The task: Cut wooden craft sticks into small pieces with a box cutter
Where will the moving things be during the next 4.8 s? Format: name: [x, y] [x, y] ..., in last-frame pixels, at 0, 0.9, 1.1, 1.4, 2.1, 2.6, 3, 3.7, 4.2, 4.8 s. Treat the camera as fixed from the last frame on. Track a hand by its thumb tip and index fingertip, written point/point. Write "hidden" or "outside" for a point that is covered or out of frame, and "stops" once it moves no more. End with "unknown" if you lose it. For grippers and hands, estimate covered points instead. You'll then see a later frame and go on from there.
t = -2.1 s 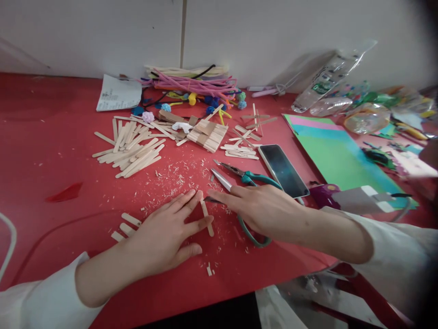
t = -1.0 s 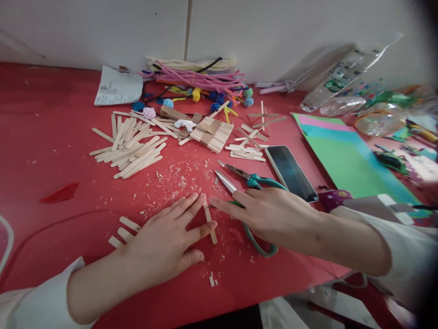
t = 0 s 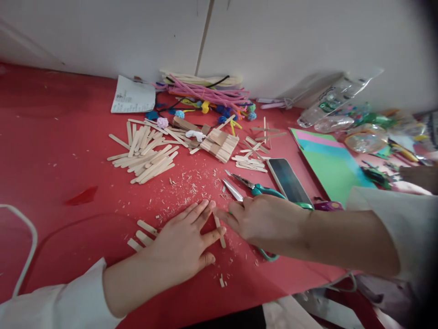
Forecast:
green and black box cutter: [258, 211] [276, 197] [265, 175] [265, 179] [259, 178] [276, 178] [288, 202] [274, 214] [267, 212] [266, 215]
wooden craft stick: [219, 228] [214, 227] [211, 222] [212, 224] [219, 220] [211, 208] [206, 206] [206, 208] stops
left hand: [217, 257]/[224, 230] [212, 249]/[219, 233] [211, 233]/[212, 216] [212, 210]/[203, 220] [204, 216]/[205, 222] [201, 209]/[198, 217] [197, 208]/[197, 211] [197, 200]/[198, 205] [204, 204]/[206, 207] [207, 205]/[208, 213]

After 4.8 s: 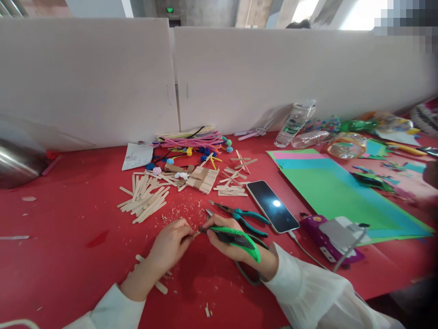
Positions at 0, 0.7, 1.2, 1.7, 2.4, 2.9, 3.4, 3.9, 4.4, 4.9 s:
green and black box cutter: [233, 238] [225, 230] [229, 218] [230, 220] [232, 228] [233, 235] [234, 236] stops
left hand: [192, 234]/[194, 243] [191, 234]/[194, 242] [190, 234]/[194, 239] [195, 233]/[196, 236] [188, 224]/[185, 236] [192, 234]/[193, 240] stops
right hand: [210, 231]/[205, 233] [205, 231]/[207, 233] [210, 219]/[211, 221] [210, 221]/[211, 223] [210, 226]/[210, 229] [210, 230]/[208, 232] stops

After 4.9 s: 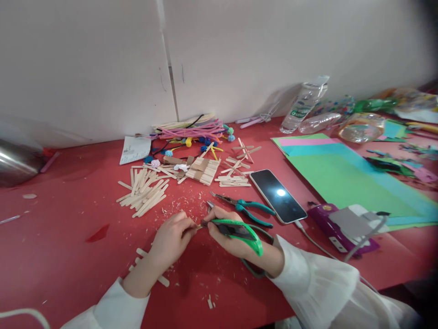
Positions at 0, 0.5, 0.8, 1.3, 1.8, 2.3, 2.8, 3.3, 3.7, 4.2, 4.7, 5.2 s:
green and black box cutter: [235, 231] [227, 224] [227, 210] [234, 238] [229, 239] [232, 223] [235, 225] [245, 239] [247, 252] [245, 250] [242, 241] [244, 242]
wooden craft stick: [190, 232] [190, 231] [188, 231] [190, 234] [194, 232] [200, 232] [200, 241] [199, 241] [200, 239] stops
left hand: [192, 228]/[196, 233] [191, 227]/[193, 235] [190, 228]/[194, 232] [192, 230]/[193, 236] [195, 229]/[195, 233] [192, 229]/[196, 233] [189, 230]/[196, 234] [203, 283]/[206, 245] [202, 293]/[209, 250] [202, 292]/[210, 249] [199, 294]/[211, 249] [199, 289]/[210, 248]
right hand: [210, 224]/[209, 226] [206, 221]/[208, 225] [205, 214]/[206, 219] [210, 229]/[207, 230] [208, 227]/[203, 224] [208, 222]/[210, 228] [206, 227]/[211, 235] [216, 237]/[210, 232] [217, 245]/[207, 242] [218, 243]/[207, 242] [216, 240]/[206, 241] [211, 242]/[207, 239]

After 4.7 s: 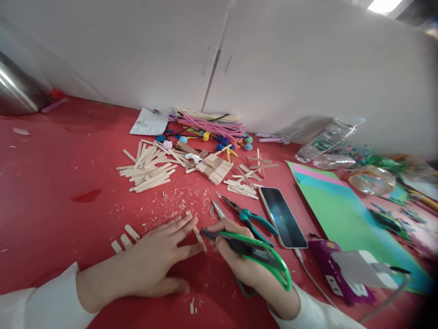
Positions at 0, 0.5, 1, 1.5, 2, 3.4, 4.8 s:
green and black box cutter: [250, 250] [252, 252] [243, 291] [244, 270] [246, 276] [247, 272] [257, 279]
left hand: [182, 292]/[206, 248] [184, 286]/[205, 247] [186, 286]/[204, 248] [184, 291]/[204, 249] [184, 299]/[207, 253] [192, 302]/[206, 250] [190, 294]/[208, 252]
right hand: [220, 240]/[209, 238] [214, 241]/[208, 237] [237, 269]/[208, 244] [235, 257]/[210, 229] [234, 258]/[210, 237] [238, 264]/[209, 244] [223, 247]/[206, 239]

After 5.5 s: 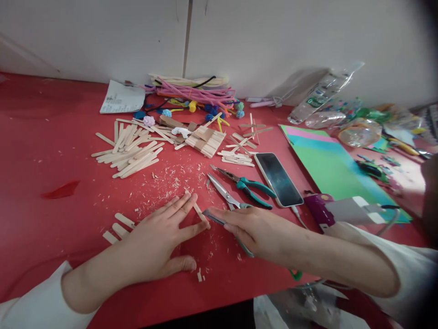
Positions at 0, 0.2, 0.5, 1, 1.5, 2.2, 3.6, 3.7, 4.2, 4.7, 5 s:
green and black box cutter: [250, 240] [250, 240] [254, 243] [258, 230] [250, 226] [249, 237] [252, 240] [252, 239] [252, 237] [257, 238] [248, 240]
right hand: [231, 224]/[206, 212] [230, 224]/[207, 211] [226, 222]/[205, 207] [238, 216]/[220, 195] [237, 221]/[213, 202] [235, 227]/[211, 212] [240, 231]/[211, 214] [240, 231]/[211, 215] [237, 232]/[210, 221] [225, 221]/[205, 217] [234, 228]/[210, 213]

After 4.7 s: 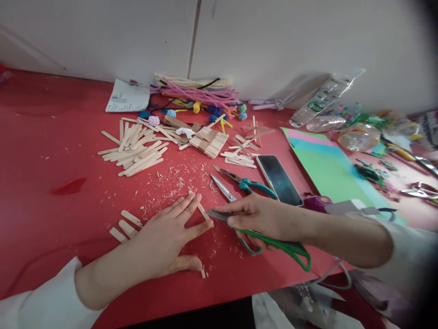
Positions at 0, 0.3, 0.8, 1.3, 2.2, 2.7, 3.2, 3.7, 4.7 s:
green and black box cutter: [261, 237] [251, 239] [255, 241] [261, 241] [257, 244] [257, 248] [255, 247] [260, 245] [257, 244]
left hand: [203, 270]/[211, 224] [202, 270]/[211, 224] [207, 268]/[213, 222] [203, 268]/[212, 224] [203, 279]/[212, 223] [207, 279]/[213, 222] [208, 283]/[212, 223] [204, 281]/[212, 222] [206, 287]/[212, 221]
right hand: [229, 220]/[209, 216] [238, 227]/[214, 212] [237, 226]/[211, 216] [226, 220]/[211, 222] [233, 225]/[213, 212] [251, 232]/[215, 215] [232, 231]/[209, 218] [226, 222]/[209, 211] [222, 222]/[206, 222]

